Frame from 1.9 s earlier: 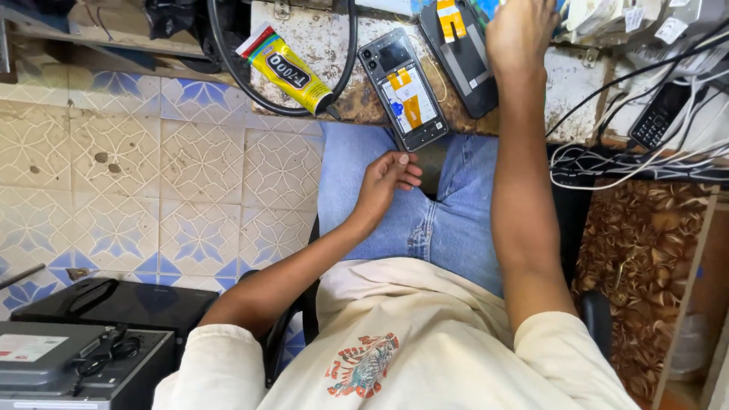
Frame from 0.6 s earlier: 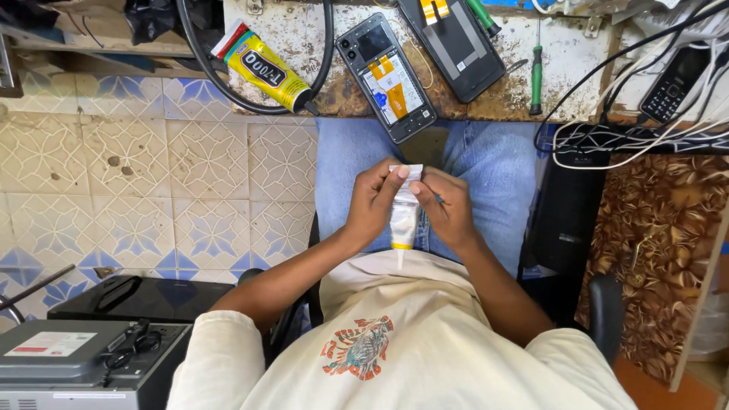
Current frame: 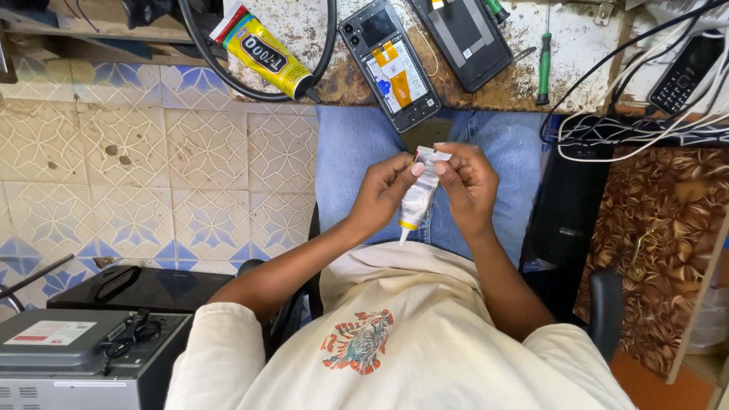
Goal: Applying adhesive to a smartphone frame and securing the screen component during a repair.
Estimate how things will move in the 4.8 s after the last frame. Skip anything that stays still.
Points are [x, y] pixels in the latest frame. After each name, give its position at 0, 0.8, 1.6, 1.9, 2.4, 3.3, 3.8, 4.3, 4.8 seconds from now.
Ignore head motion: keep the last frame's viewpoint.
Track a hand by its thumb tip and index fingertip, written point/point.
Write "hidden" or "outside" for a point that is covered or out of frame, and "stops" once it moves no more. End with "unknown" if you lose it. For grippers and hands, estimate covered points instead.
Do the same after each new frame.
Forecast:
small yellow and white glue tube: [418, 194] [414, 156] [408, 162] [411, 168] [407, 177] [437, 161] [461, 151] [452, 157] [455, 157]
small white glue cap: [403, 236] [405, 197] [400, 196] [395, 200] [393, 212] [412, 182] [423, 165] stops
left hand: [418, 165]/[426, 174] [414, 159]/[414, 123] [401, 148]/[405, 134] [411, 159]/[410, 142] [411, 157]/[408, 147] [426, 173]/[431, 165] [428, 176]/[423, 162] [421, 166]/[417, 177] [421, 162]/[417, 183]
right hand: [439, 161]/[440, 148] [421, 160]/[419, 153] [421, 167]/[427, 137] [422, 158]/[423, 148] [417, 165]/[417, 155] [458, 147]/[457, 143] [465, 147]/[450, 135] [453, 152]/[440, 144] [456, 151]/[443, 144]

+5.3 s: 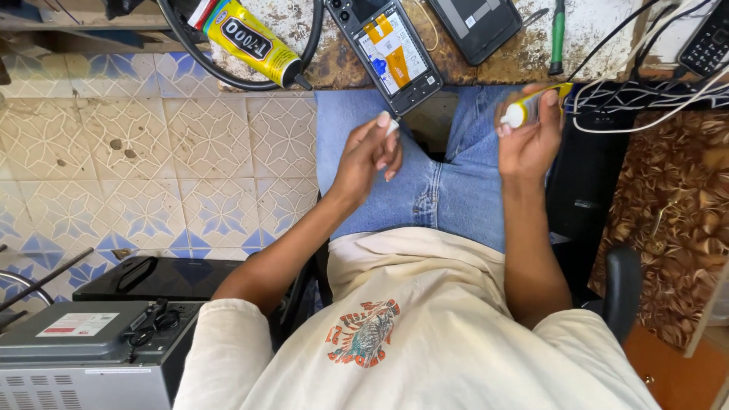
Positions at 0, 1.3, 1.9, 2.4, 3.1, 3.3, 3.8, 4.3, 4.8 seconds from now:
small yellow and white glue tube: [533, 105] outside outside [347, 5] [347, 3] [346, 1] [337, 4] stops
small white glue cap: [392, 126] [344, 86] stops
left hand: [382, 120]/[390, 150] [342, 97]/[351, 96] stops
right hand: [545, 99]/[523, 99] outside outside outside outside outside outside outside outside

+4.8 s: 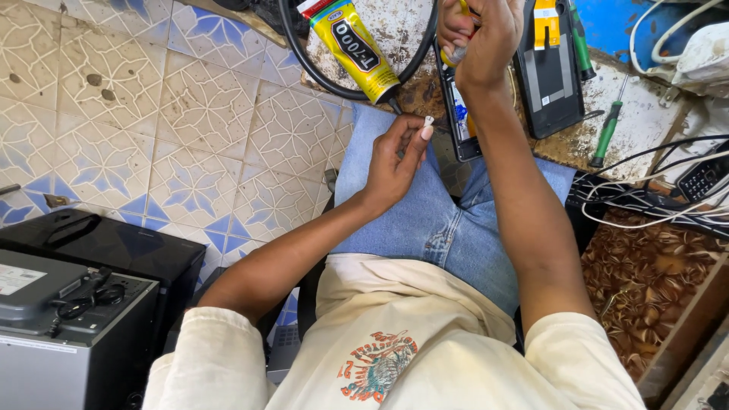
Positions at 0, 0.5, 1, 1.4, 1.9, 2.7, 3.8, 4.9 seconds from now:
small yellow and white glue tube: [458, 46] [456, 42] [455, 41] [454, 37] [455, 32] [452, 25] [448, 19] [452, 12]
right hand: outside/[468, 26] outside/[473, 23] outside/[471, 16] outside/[472, 3] outside/[477, 9] outside/[473, 5] outside outside

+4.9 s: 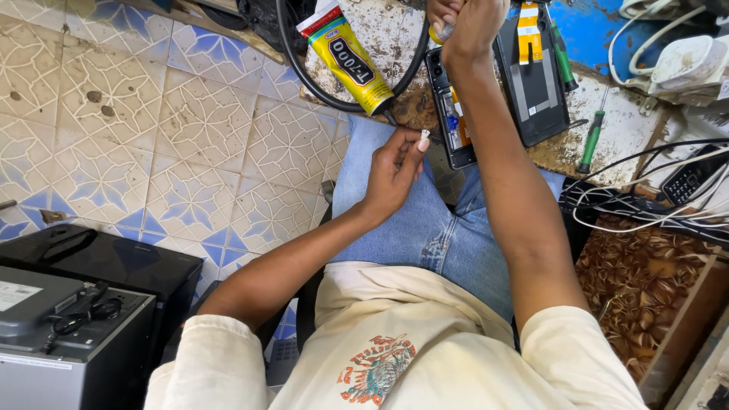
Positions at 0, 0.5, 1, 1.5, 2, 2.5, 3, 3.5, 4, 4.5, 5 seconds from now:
small yellow and white glue tube: [444, 27] [448, 27] [452, 26] [456, 27] [461, 24] [462, 23] outside outside [565, 25] [529, 46] [519, 53]
right hand: outside/[468, 6] outside/[473, 6] outside/[475, 2] outside/[485, 4] outside/[487, 1] outside/[498, 0] outside [542, 4]/outside [571, 18]/[595, 24] [521, 46]/[527, 17] [511, 49]/[520, 33]

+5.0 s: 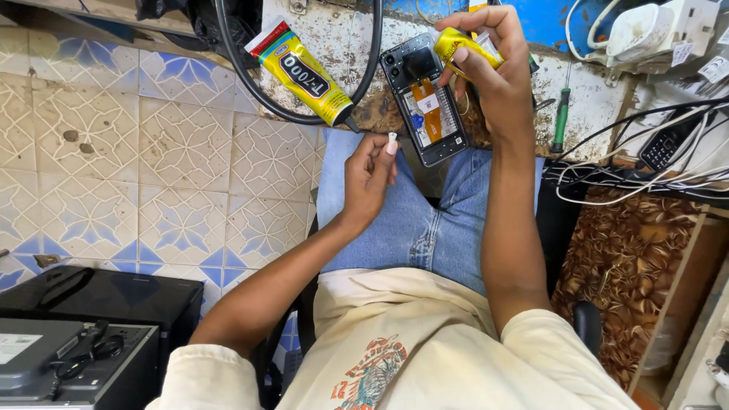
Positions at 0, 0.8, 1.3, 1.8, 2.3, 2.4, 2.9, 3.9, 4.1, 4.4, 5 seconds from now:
small yellow and white glue tube: [467, 49] [454, 57] [443, 62] [439, 58] [435, 57] [433, 57] [436, 55] [443, 51] [444, 50] [447, 50] [450, 49]
right hand: [457, 46]/[466, 29] [432, 58]/[434, 35] [429, 56]/[429, 58] [430, 47]/[426, 54] [430, 46]/[426, 56] [431, 47]/[425, 55] [428, 40]/[426, 53] [443, 46]/[433, 50] [444, 46]/[433, 49] [450, 46]/[438, 48] [452, 43]/[441, 45]

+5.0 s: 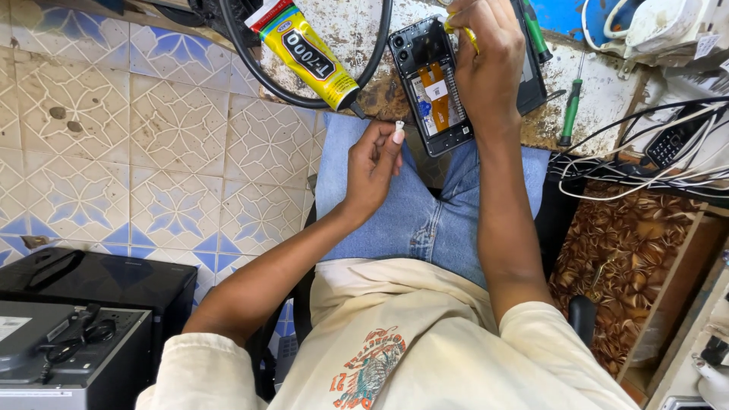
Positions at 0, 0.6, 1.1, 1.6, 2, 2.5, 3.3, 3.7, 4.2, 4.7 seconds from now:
small yellow and white glue tube: [466, 34] [470, 31] [471, 33] [474, 37] [474, 39] [473, 35] [474, 40] stops
right hand: [467, 28]/[456, 29] [474, 32]/[464, 31] [473, 29]/[466, 32] [475, 36]/[466, 37] [476, 33]/[468, 38] [476, 33]/[467, 33] [476, 38]/[469, 39] [476, 41]/[468, 40] [478, 42]/[468, 42] [479, 47]/[470, 47]

